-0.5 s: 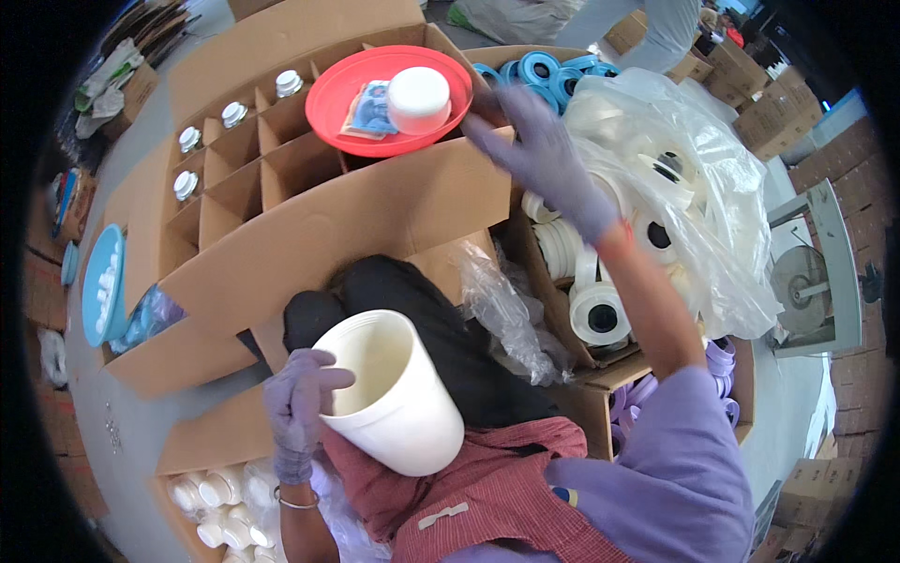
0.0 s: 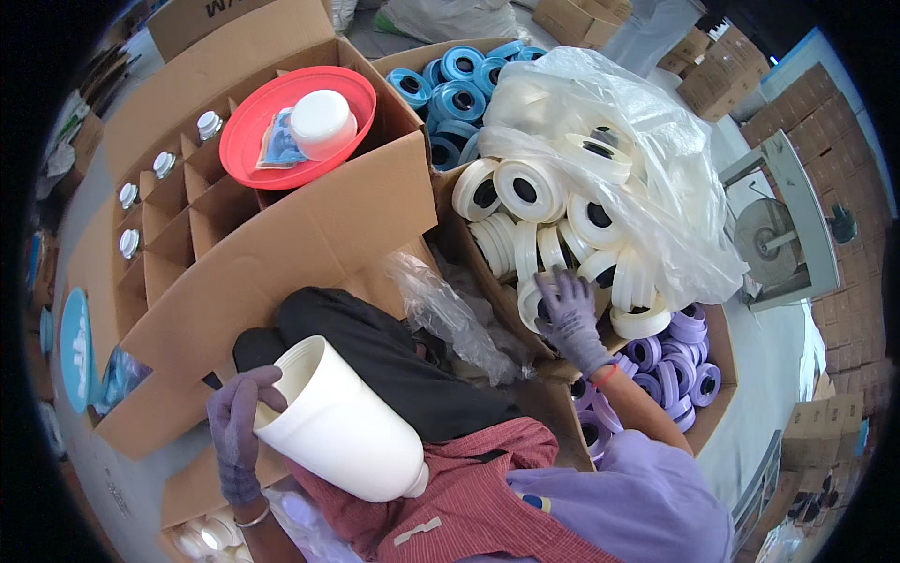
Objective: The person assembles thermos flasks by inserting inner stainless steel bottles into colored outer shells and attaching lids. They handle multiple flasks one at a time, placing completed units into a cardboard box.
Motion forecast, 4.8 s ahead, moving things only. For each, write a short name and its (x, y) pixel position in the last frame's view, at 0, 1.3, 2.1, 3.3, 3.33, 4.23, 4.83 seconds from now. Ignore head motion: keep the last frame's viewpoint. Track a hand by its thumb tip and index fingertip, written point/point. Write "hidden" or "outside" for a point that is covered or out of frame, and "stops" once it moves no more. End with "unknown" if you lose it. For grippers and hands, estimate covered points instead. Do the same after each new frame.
white thermos outer shell: (342, 419) (251, 443) (338, 495) (319, 436) (343, 429) stops
shiny silver inner bottle: hidden (97, 251) hidden (253, 437) (289, 422) (324, 417) (324, 417)
white round lid with black center: (544, 304) (544, 304) (544, 304) (544, 304) (544, 304) (286, 256) (209, 292)
left hand: (247, 381)/(272, 377) (85, 297)/(120, 246) (273, 509)/(260, 490) (264, 451)/(253, 394) (303, 446)/(304, 381) (237, 298)/(278, 264) (195, 333)/(206, 291)
right hand: (542, 319)/(538, 275) (135, 250)/(91, 245) (438, 516)/(381, 467) (435, 443)/(422, 404) (453, 430)/(440, 405) (296, 214)/(249, 182) (247, 327)/(224, 272)

